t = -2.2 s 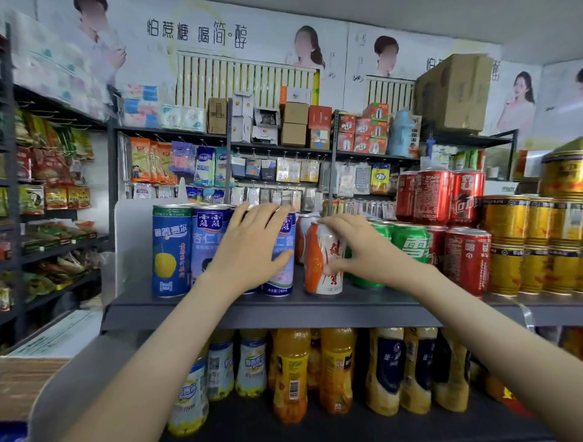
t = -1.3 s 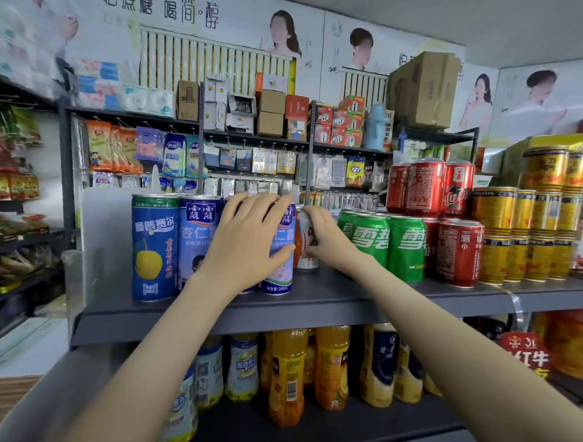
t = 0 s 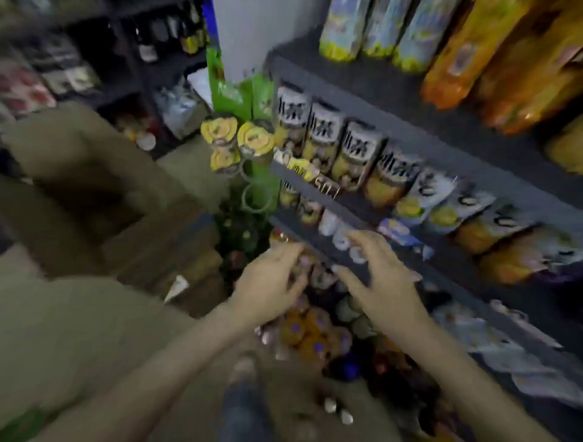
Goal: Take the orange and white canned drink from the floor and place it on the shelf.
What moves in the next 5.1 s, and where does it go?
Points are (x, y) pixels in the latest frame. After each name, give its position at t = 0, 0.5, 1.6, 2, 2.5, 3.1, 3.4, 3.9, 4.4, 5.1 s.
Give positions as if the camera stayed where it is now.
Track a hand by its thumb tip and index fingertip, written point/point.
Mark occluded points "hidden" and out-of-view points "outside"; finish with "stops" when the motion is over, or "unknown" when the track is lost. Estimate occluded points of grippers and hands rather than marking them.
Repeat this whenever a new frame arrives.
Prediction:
orange and white drink can: hidden (269, 355) (240, 379) (234, 398) (232, 402) (170, 361) (200, 248) outside outside outside
orange and white drink can: hidden (267, 344) (267, 344) (265, 345) (262, 368) (219, 342) (273, 250) outside outside outside
left hand: (307, 270)/(309, 252) (244, 385)/(241, 375) (246, 384)/(234, 378) (238, 390)/(233, 389) (232, 396)/(229, 392) (162, 362)/(173, 346) (193, 237)/(208, 246) outside outside unknown
right hand: (331, 266)/(337, 235) (280, 389)/(284, 375) (242, 387)/(246, 365) (263, 356)/(268, 337) (251, 378)/(264, 360) (203, 358)/(215, 320) (262, 259)/(293, 205) unknown

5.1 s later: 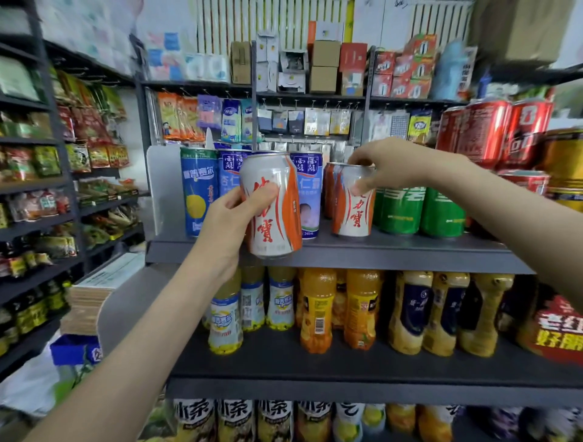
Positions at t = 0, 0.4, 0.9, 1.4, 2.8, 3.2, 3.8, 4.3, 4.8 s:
orange and white drink can: (271, 204) (268, 199) (296, 206) (344, 211) (354, 199) (360, 195) stops
orange and white drink can: (353, 200) (347, 195) (343, 193) hidden (332, 189) (332, 189) hidden hidden hidden
left hand: (281, 189)/(276, 189) (267, 183)/(271, 182) (300, 192)/(301, 189) (358, 201)/(349, 187) (312, 214)/(319, 160) (330, 233)/(326, 195) outside outside outside
right hand: (349, 187)/(346, 159) (347, 186)/(344, 161) (347, 185)/(345, 169) (343, 191)/(330, 169) (357, 211)/(345, 159) (353, 231)/(353, 184) outside outside outside

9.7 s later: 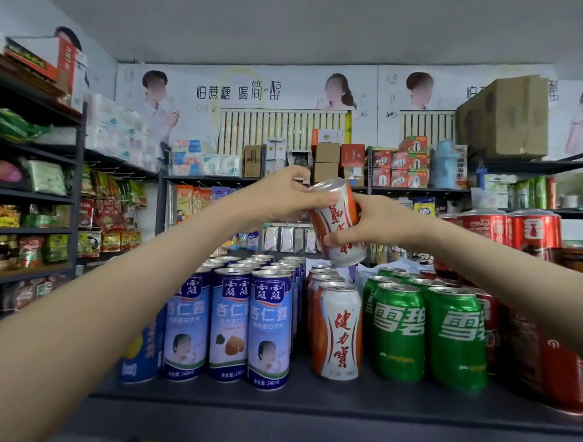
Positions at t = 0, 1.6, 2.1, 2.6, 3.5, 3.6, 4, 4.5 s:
orange and white drink can: (337, 222) (325, 242) stops
right hand: (323, 243)/(327, 218) (314, 256)/(314, 249) (313, 263)/(313, 252) (310, 264)/(312, 256) (343, 236)/(364, 202) (347, 232)/(368, 198) (575, 419)/(541, 346) unknown

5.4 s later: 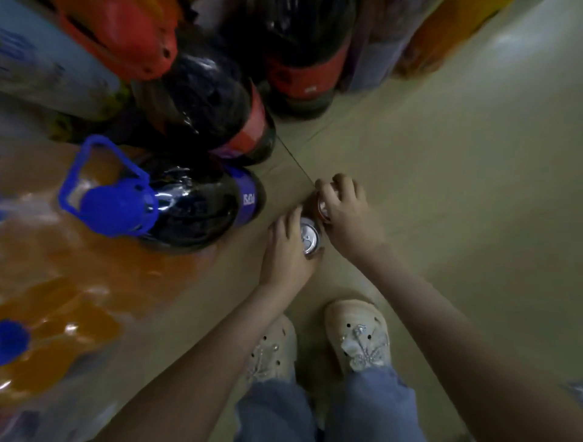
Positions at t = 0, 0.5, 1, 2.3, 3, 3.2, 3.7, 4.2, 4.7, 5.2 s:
orange and white drink can: (324, 206) (358, 218) hidden hidden hidden hidden hidden hidden hidden hidden
left hand: (322, 249)/(294, 207) (328, 248)/(300, 219) unknown
right hand: (333, 225)/(322, 187) (365, 237)/(382, 208) unknown

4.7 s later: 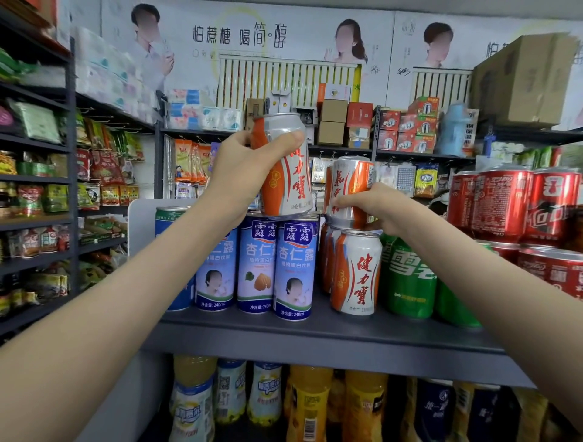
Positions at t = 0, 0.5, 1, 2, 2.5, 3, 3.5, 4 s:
orange and white drink can: (283, 165) (289, 168) (312, 145) (377, 180) (367, 191) stops
orange and white drink can: (350, 193) (349, 192) (346, 192) (337, 190) stops
left hand: (297, 135)/(285, 136) (309, 138)/(288, 139) (313, 111)/(295, 130) (370, 230)/(340, 180) (331, 236)/(314, 201) (332, 235)/(315, 211) (331, 234)/(318, 209) (329, 221)/(319, 202)
right hand: (328, 202)/(346, 194) (331, 204)/(357, 194) (351, 149)/(322, 169) (352, 184)/(355, 176) (343, 191)/(353, 185) (341, 193)/(358, 177) (341, 206)/(364, 187) (331, 220)/(386, 170)

